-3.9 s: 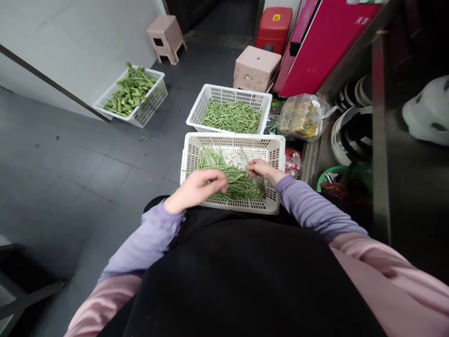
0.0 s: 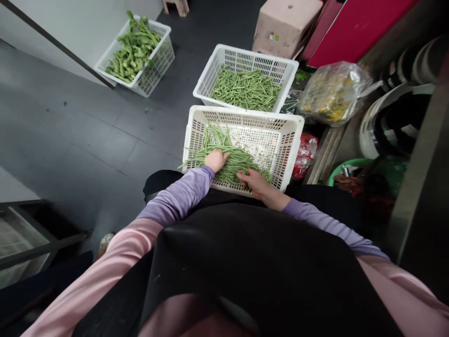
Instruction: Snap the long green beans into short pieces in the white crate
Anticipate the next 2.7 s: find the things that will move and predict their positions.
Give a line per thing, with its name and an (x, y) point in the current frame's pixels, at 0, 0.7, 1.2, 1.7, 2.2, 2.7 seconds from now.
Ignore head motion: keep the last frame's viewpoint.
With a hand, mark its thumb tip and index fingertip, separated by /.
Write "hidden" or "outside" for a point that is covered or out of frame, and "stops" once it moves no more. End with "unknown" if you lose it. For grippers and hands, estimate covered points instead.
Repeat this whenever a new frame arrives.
bunch of long green beans: (217, 145) (230, 145) (238, 123) (262, 133) (279, 129) (240, 157)
left hand: (225, 155)/(223, 156) (221, 150)/(223, 145) (227, 146)/(231, 144) (229, 159)/(232, 154) (223, 152)/(218, 149) (218, 132)/(232, 140)

